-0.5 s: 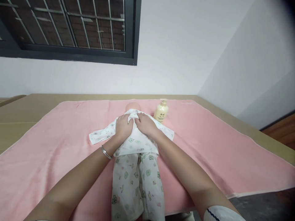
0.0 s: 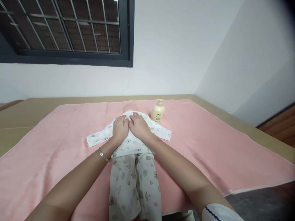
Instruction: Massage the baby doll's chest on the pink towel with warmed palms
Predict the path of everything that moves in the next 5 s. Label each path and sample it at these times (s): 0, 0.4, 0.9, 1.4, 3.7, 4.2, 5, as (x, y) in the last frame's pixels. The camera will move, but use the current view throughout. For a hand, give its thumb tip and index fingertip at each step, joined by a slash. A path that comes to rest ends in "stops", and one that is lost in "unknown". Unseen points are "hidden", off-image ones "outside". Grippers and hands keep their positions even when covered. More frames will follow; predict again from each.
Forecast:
left hand: (127, 117)/(128, 116) (126, 117)/(129, 117) (131, 117)/(130, 111) (142, 97)/(150, 98) unknown
right hand: (130, 120)/(128, 117) (130, 121)/(128, 117) (145, 108)/(143, 101) (161, 104)/(159, 95) unknown

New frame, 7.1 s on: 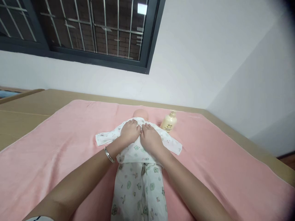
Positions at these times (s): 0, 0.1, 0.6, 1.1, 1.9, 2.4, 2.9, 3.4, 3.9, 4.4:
right hand: (142, 130)/(142, 124) (142, 131)/(141, 124) (143, 129)/(141, 127) (144, 126)/(144, 120) (145, 126)/(143, 124) (145, 125)/(144, 123) (143, 126)/(144, 122) (143, 126)/(144, 121) (143, 127)/(144, 120) (145, 129)/(144, 130)

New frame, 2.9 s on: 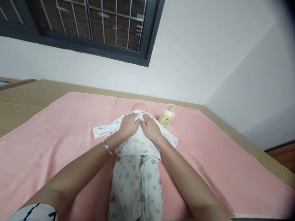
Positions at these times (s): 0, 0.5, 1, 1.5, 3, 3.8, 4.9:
left hand: (138, 118)/(138, 116) (138, 118)/(138, 116) (138, 119)/(137, 116) (138, 119)/(137, 119) (139, 120)/(139, 117) (138, 118)/(139, 116) (141, 120)/(142, 121)
right hand: (142, 120)/(142, 115) (142, 120)/(143, 114) (142, 120)/(143, 114) (143, 123)/(143, 124) (145, 119)/(146, 122) (147, 116)/(144, 113) (148, 123)/(147, 129)

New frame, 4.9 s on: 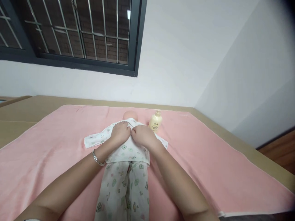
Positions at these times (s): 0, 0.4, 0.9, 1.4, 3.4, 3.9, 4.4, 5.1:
left hand: (129, 127)/(130, 127) (145, 106)/(152, 111) (145, 103)/(151, 109) (127, 114)/(136, 118) (122, 118)/(126, 119) (123, 123)/(126, 122) (124, 125)/(127, 122) (126, 124)/(129, 122)
right hand: (134, 128)/(134, 134) (159, 113)/(157, 105) (153, 119)/(154, 109) (152, 118)/(153, 109) (123, 128)/(120, 116) (130, 126)/(133, 121) (130, 126)/(133, 122) (127, 136)/(127, 125)

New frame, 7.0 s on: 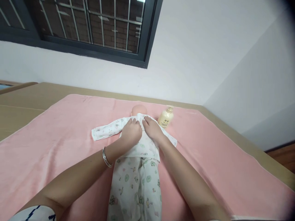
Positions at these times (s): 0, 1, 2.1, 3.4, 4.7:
left hand: (139, 125)/(140, 126) (138, 123)/(138, 123) (137, 125)/(139, 124) (135, 119)/(136, 119) (136, 121)/(137, 117)
right hand: (144, 120)/(141, 120) (141, 121)/(140, 120) (142, 122)/(140, 119) (136, 127)/(137, 118) (144, 118)/(143, 114)

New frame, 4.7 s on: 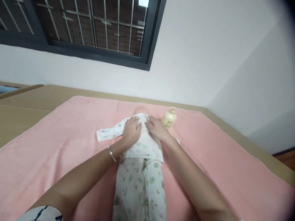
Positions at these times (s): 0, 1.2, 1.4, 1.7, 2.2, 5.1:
left hand: (139, 122)/(140, 118) (149, 127)/(146, 122) (170, 121)/(174, 123) (159, 102)/(166, 106) (154, 103)/(164, 109) (187, 183)/(181, 137)
right hand: (147, 119)/(146, 115) (163, 114)/(161, 104) (177, 113)/(179, 102) (171, 116)/(170, 106) (169, 115)/(170, 106) (190, 152)/(176, 118)

